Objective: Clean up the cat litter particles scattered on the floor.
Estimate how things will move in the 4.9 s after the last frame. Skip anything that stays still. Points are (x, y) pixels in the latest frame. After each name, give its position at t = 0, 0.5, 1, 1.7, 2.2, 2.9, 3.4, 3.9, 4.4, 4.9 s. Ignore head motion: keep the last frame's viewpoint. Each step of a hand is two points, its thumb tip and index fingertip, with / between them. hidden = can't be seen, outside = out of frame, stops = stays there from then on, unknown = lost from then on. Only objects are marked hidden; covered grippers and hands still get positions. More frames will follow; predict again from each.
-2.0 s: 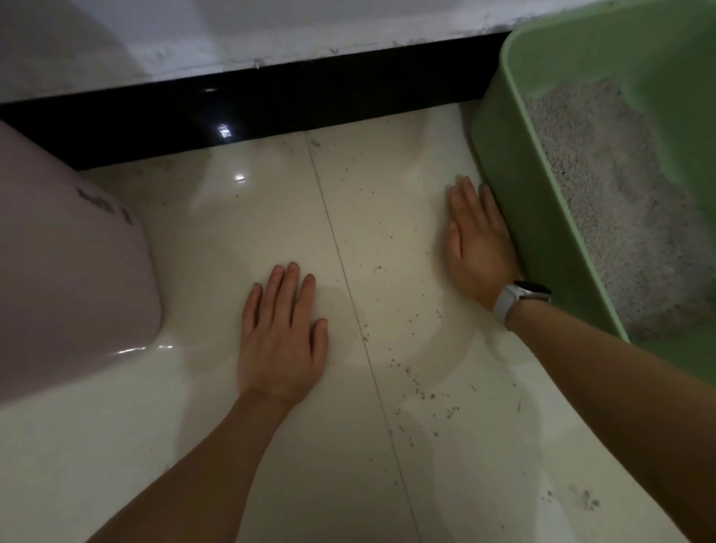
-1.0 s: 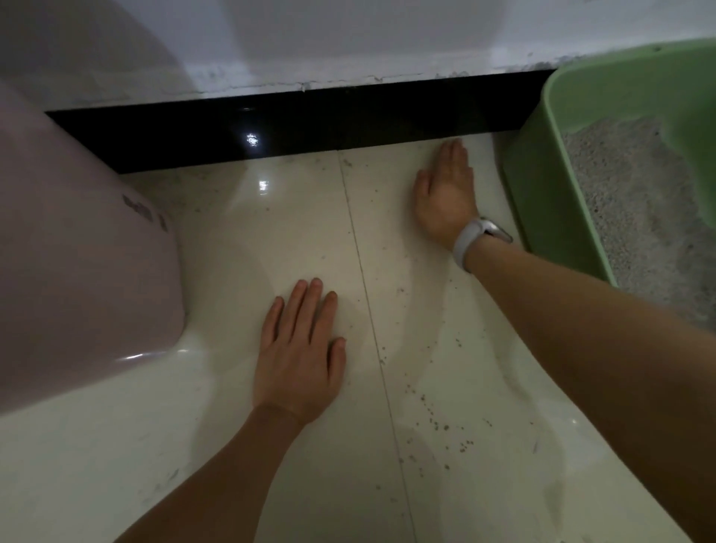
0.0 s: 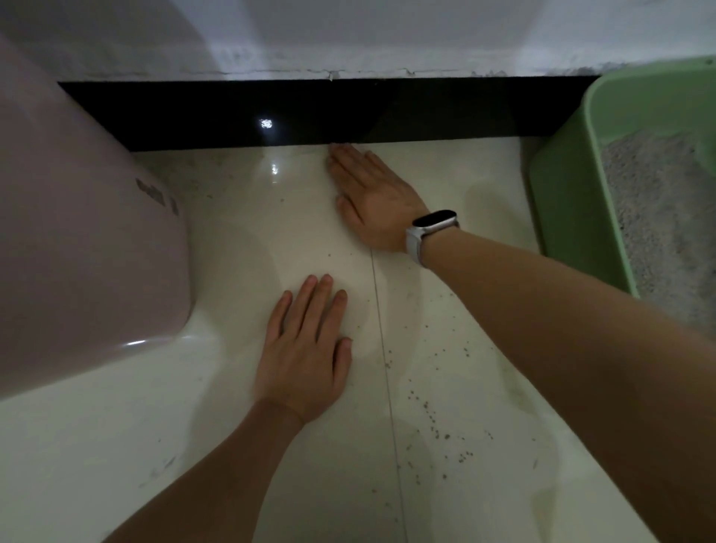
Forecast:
left hand: (343, 334)/(334, 291) (343, 335)/(334, 292) (344, 336)/(335, 291) (342, 337)/(334, 292) (344, 336)/(335, 291) (343, 337)/(335, 293) (343, 337)/(333, 293) (342, 336)/(333, 293) (352, 337)/(342, 284) (359, 525)/(361, 441)
right hand: (340, 190)/(333, 148) (317, 189)/(296, 155) (361, 190)/(353, 159) (381, 205)/(376, 195) (393, 196)/(389, 170) (370, 194)/(370, 166) (450, 177)/(453, 157) (394, 245)/(390, 199) (405, 403)/(395, 357) (513, 472)/(510, 456)

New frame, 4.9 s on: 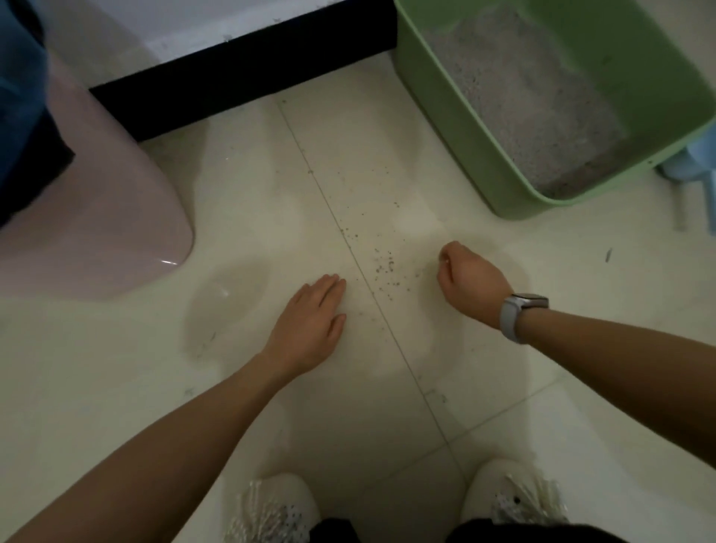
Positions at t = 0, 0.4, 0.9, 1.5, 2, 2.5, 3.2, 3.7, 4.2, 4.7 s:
left hand: (345, 313)/(339, 283) (320, 317)/(313, 293) (328, 302)/(322, 276) (338, 302)/(330, 274) (380, 318)/(338, 293) (370, 280)/(343, 275) (344, 260)/(335, 276) outside outside (335, 327)/(322, 315)
right hand: (442, 257)/(444, 256) (366, 269)/(399, 260) (401, 317)/(398, 306) (397, 268)/(404, 272) (436, 269)/(451, 286) (434, 271)/(449, 289) (430, 263)/(445, 284) outside outside (413, 294)/(428, 301)

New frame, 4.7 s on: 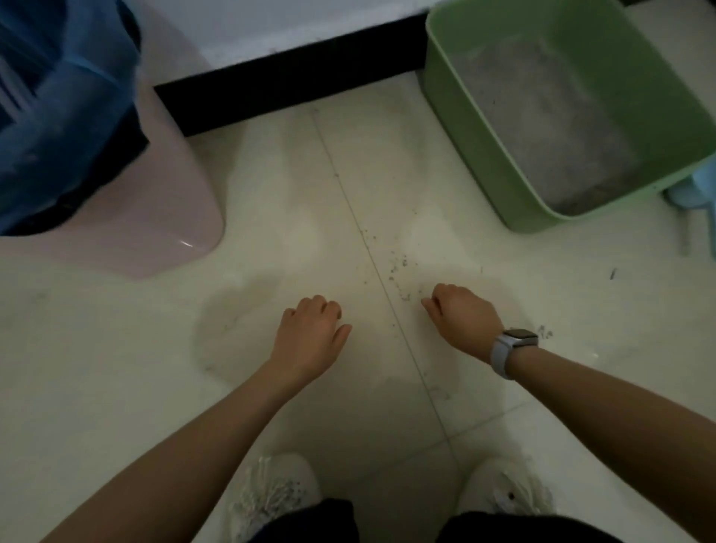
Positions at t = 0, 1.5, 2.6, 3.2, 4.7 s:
left hand: (351, 319)/(339, 308) (387, 319)/(384, 309) (375, 301)/(374, 306) (356, 314)/(369, 315) (352, 298)/(359, 295)
right hand: (424, 296)/(438, 304) (414, 295)/(415, 294) (425, 299)/(421, 303) (422, 291)/(422, 296) (407, 296)/(409, 300)

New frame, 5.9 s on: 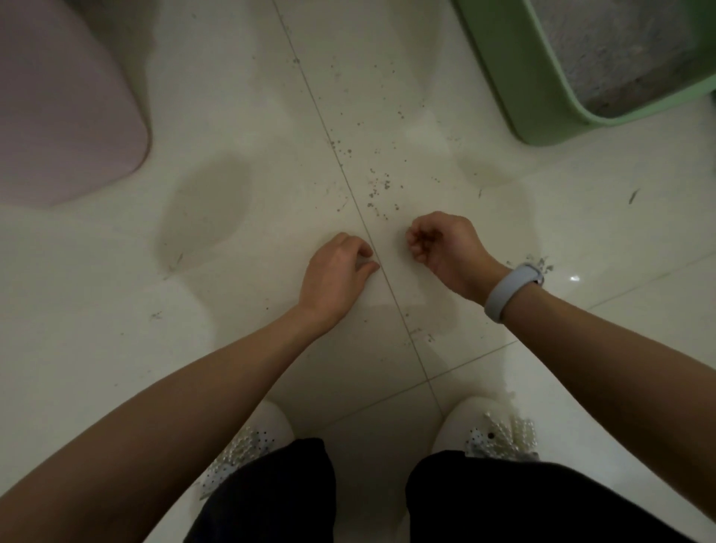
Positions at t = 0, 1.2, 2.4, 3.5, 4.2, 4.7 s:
left hand: (374, 256)/(366, 248) (260, 309)/(255, 305) (233, 298)/(233, 297) (254, 312)/(252, 308) (265, 302)/(262, 305) (288, 263)/(293, 274)
right hand: (417, 229)/(415, 236) (340, 284)/(339, 298) (354, 305)/(343, 317) (306, 352)/(322, 350) (370, 255)/(352, 256) (411, 197)/(409, 199)

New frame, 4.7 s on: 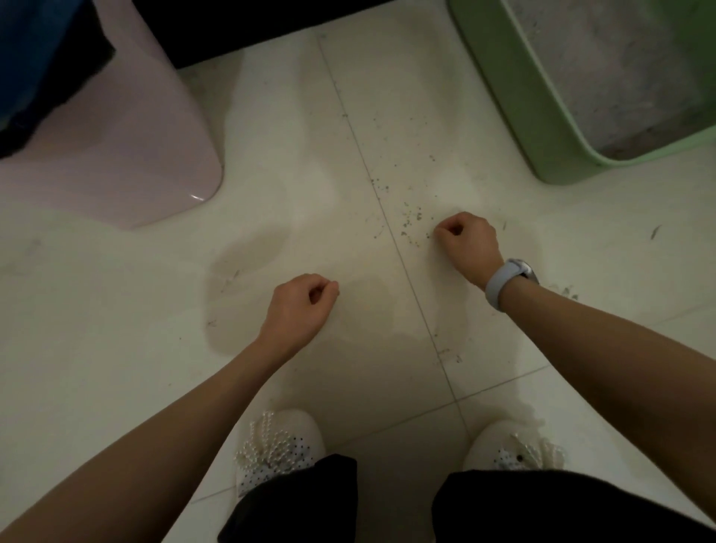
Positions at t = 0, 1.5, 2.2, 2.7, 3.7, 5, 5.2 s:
left hand: (332, 279)/(334, 290) (399, 236)/(395, 228) (404, 216)/(403, 221) (357, 212)/(366, 209) (416, 234)/(414, 235) (378, 236)/(372, 229) (376, 233)/(371, 232)
right hand: (441, 227)/(439, 229) (430, 232)/(432, 232) (445, 230)/(445, 226) (421, 244)/(423, 243) (443, 231)/(441, 242) (415, 234)/(415, 235) (412, 237)/(411, 242)

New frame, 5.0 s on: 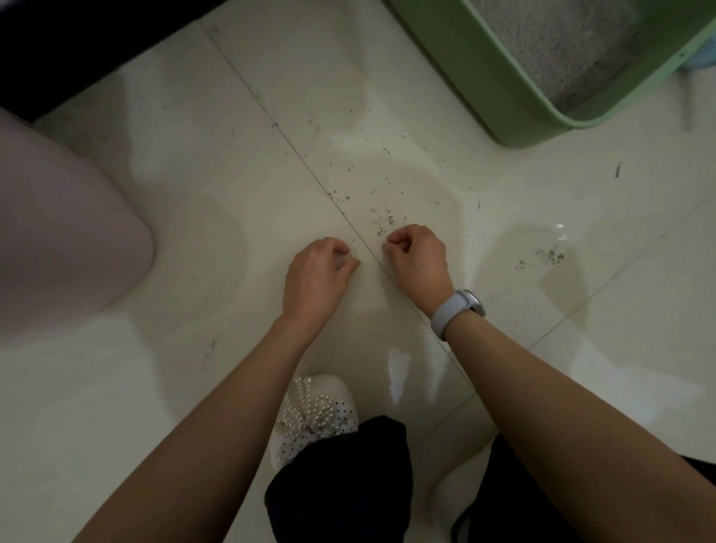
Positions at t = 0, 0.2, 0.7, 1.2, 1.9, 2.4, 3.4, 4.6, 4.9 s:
left hand: (354, 255)/(344, 248) (351, 252)/(344, 251) (324, 237)/(327, 241) (352, 249)/(346, 242) (331, 212)/(333, 221) (344, 214)/(357, 232) (382, 233)/(375, 224) (354, 219)/(365, 230) (380, 230)/(372, 219)
right hand: (391, 241)/(391, 239) (389, 244)/(389, 248) (417, 217)/(420, 226) (382, 240)/(381, 242) (411, 213)/(416, 223) (399, 216)/(396, 213) (430, 197)/(436, 197) (419, 218)/(418, 235) (408, 211)/(404, 213)

